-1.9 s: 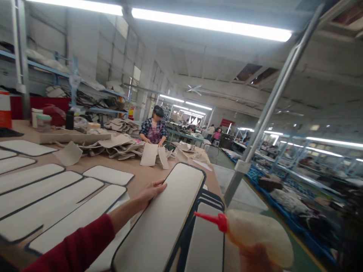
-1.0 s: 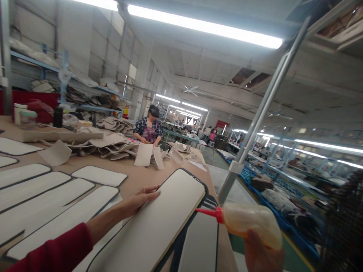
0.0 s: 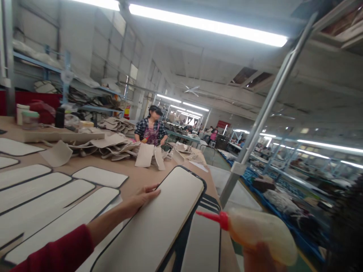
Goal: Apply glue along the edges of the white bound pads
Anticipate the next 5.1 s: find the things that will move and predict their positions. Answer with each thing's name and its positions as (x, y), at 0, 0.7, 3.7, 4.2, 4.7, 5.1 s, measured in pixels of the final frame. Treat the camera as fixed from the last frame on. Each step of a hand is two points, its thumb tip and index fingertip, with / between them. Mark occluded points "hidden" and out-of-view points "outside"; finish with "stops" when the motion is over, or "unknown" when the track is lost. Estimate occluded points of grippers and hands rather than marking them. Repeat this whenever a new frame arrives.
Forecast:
glue squeeze bottle with red nozzle: (258, 234) (255, 225) hidden hidden (239, 230) (230, 237)
white pad with dark binding: (158, 224) (161, 227) (154, 230) (154, 222) (157, 217) (157, 216)
left hand: (164, 190)/(165, 187) (166, 194)/(169, 190) (163, 184)/(157, 189) (159, 181)/(156, 185) (158, 178)/(153, 183) (155, 179)/(152, 182)
right hand: (259, 239)/(263, 223) (255, 224)/(265, 213) unknown

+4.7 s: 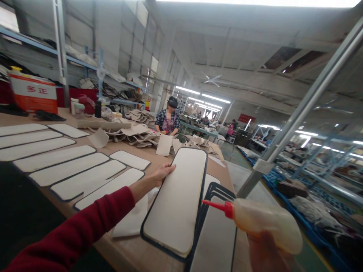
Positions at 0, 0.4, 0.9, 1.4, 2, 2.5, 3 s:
glue squeeze bottle with red nozzle: (264, 223) (252, 228) (251, 237) (249, 247) (239, 205) (245, 215) hidden
white pad with dark binding: (179, 198) (178, 197) (176, 192) (179, 185) (187, 212) (188, 216) (190, 216)
left hand: (180, 165)/(174, 168) (177, 165)/(174, 168) (174, 163)/(170, 167) (170, 161)/(166, 165) (189, 178)/(185, 180) (190, 191)/(193, 185) (189, 196)/(199, 187)
right hand: (261, 221)/(269, 207) (249, 232)/(259, 220) unknown

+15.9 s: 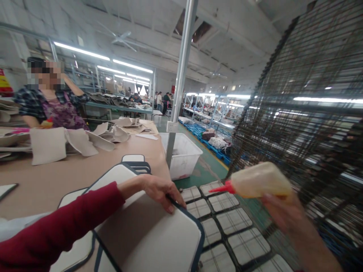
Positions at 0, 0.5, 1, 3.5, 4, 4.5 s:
glue squeeze bottle with red nozzle: (258, 182) (259, 197) (258, 196) hidden (255, 211) (243, 207)
white pad with dark binding: (146, 227) (156, 231) (159, 233) (132, 228) (146, 219) (148, 220)
left hand: (175, 217)/(188, 213) (183, 221)/(194, 221) (189, 224)/(199, 222) (162, 184)/(171, 181) (163, 181)/(170, 175) (160, 181)/(168, 174)
right hand: (264, 187)/(263, 165) (274, 202)/(252, 182) (268, 199)/(259, 178) unknown

